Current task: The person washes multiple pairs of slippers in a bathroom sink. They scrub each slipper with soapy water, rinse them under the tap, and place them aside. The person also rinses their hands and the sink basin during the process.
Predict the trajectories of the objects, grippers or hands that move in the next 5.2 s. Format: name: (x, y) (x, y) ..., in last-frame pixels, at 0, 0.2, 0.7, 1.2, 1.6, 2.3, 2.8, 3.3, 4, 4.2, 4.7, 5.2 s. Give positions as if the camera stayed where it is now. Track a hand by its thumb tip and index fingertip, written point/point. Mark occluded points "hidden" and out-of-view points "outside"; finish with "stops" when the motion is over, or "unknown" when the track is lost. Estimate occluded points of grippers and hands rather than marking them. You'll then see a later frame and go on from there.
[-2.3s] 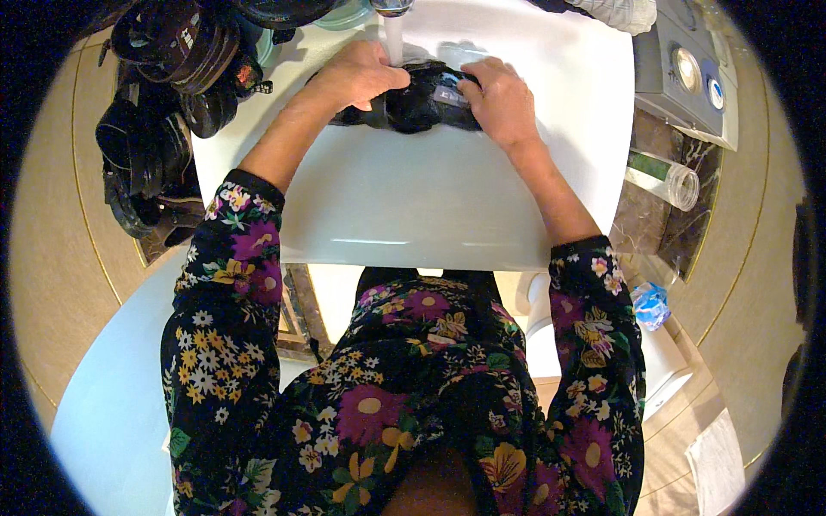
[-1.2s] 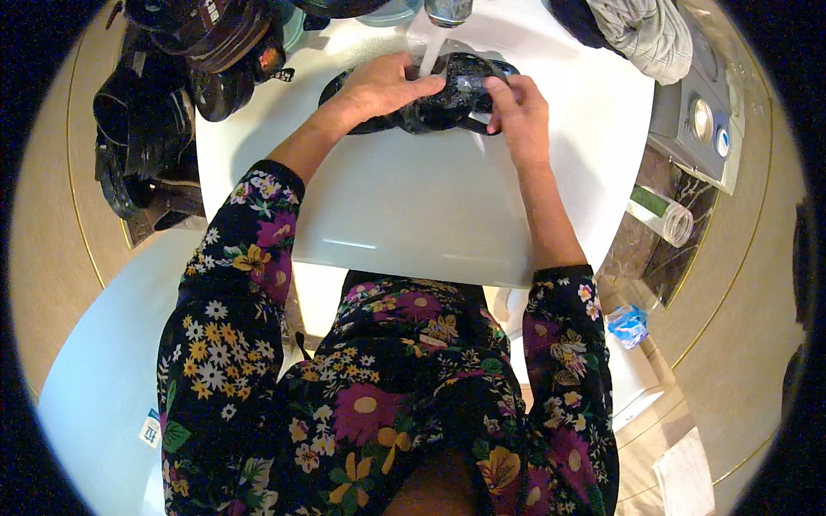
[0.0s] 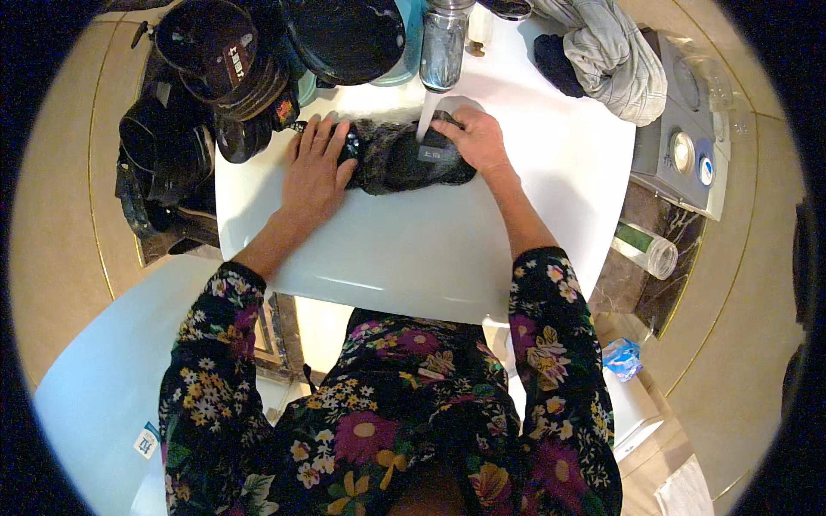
black sandal with heel strap: (385, 155) (397, 160) (392, 164) (391, 160) (383, 159) (401, 174) (398, 183) (409, 199) (383, 221) (386, 234) (384, 202) (384, 202)
brown slide slipper: (213, 45) (213, 45) (213, 45) (213, 45) (213, 45) (213, 45) (234, 27) (241, 121) (421, 154) (396, 127) (385, 126) (425, 130)
left hand: (349, 159)/(347, 122) (368, 142)/(371, 113) (395, 109)/(384, 107) (443, 114)/(422, 102) (381, 149)/(387, 117) (397, 146)/(395, 143) (407, 132)/(392, 104) (404, 166)/(396, 162) (383, 194)/(379, 191) (382, 205)/(382, 200) (373, 165)/(371, 138) (414, 112)/(410, 120)
right hand: (433, 125)/(451, 122) (481, 154)/(482, 154) (476, 209)/(470, 165) (480, 181)/(469, 147) (485, 174)/(471, 147) (356, 85)/outside (264, 105)/(245, 63) (376, 190)/(353, 165) (502, 194)/(494, 183) (490, 175)/(464, 154) (429, 173)/(434, 157) (439, 144)/(438, 143)

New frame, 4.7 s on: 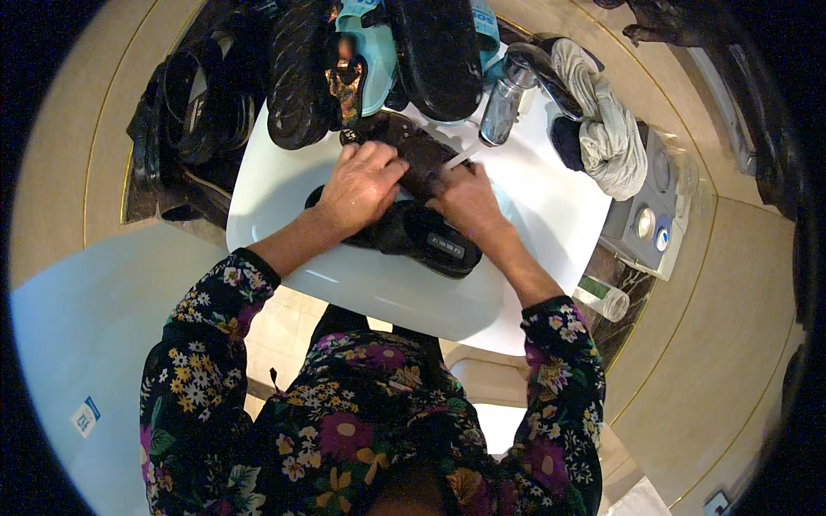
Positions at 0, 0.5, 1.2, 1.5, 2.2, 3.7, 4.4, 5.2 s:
brown slide slipper: (416, 155) (442, 167) (413, 165) (422, 164) (426, 167) (429, 168) (437, 165) (428, 172)
left hand: (394, 186)/(400, 162) (439, 149)/(427, 154) (386, 140)/(378, 147) (396, 136)/(396, 146) (404, 144)/(397, 154) (398, 141)/(395, 147) (395, 131)/(392, 135) (411, 139)/(383, 152)
right hand: (434, 205)/(442, 192) (450, 182)/(446, 181) (426, 161)/(438, 166) (426, 177)/(431, 175) (435, 174)/(426, 178) (452, 176)/(444, 178) (470, 199)/(474, 192) (479, 176)/(490, 174)

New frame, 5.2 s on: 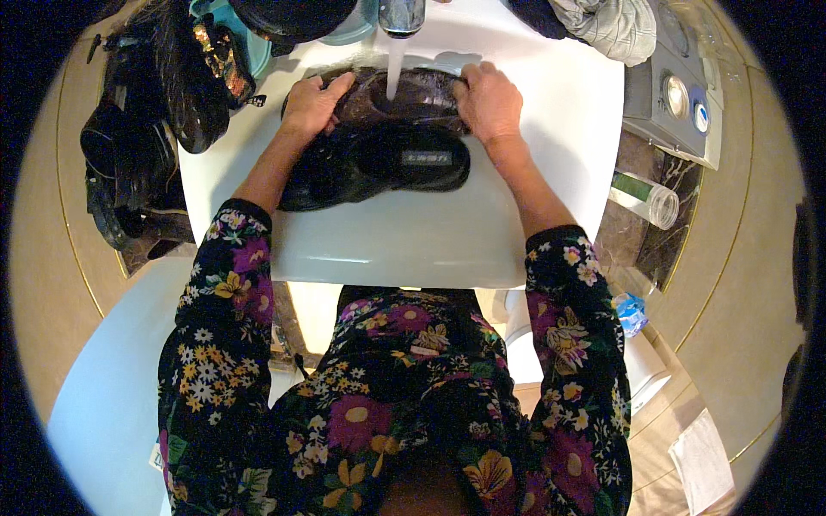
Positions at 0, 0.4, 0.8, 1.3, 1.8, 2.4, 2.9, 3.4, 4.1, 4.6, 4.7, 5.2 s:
black sandal with heel strap: (372, 165) (372, 165) (372, 165) (385, 176) (398, 163) (415, 165) (408, 151) (409, 152) (424, 155) (440, 177) (452, 192) (407, 154)
brown slide slipper: (391, 101) (382, 89) (377, 86) (419, 107) (412, 101) (432, 106) (431, 86) (412, 81) (426, 82) (475, 109) (496, 134) (479, 141)
left hand: (358, 74)/(339, 99) (354, 62)/(336, 90) (337, 86)/(341, 103) (343, 122)/(336, 110) (360, 142)/(342, 103) (363, 151)/(348, 109) (363, 132)/(352, 87) (374, 143)/(349, 93) (396, 148)/(376, 99) (390, 131)/(377, 120) (397, 122)/(390, 123) (402, 106)/(370, 75)
right hand: (455, 86)/(469, 80) (419, 128)/(421, 94) (429, 109)/(434, 98) (472, 156)/(476, 133) (423, 140)/(426, 131) (439, 129)/(443, 124) (435, 115)/(441, 112) (425, 123)/(423, 100) (443, 128)/(441, 108) (483, 160)/(486, 142) (493, 171)/(497, 152) (445, 132)/(451, 103)

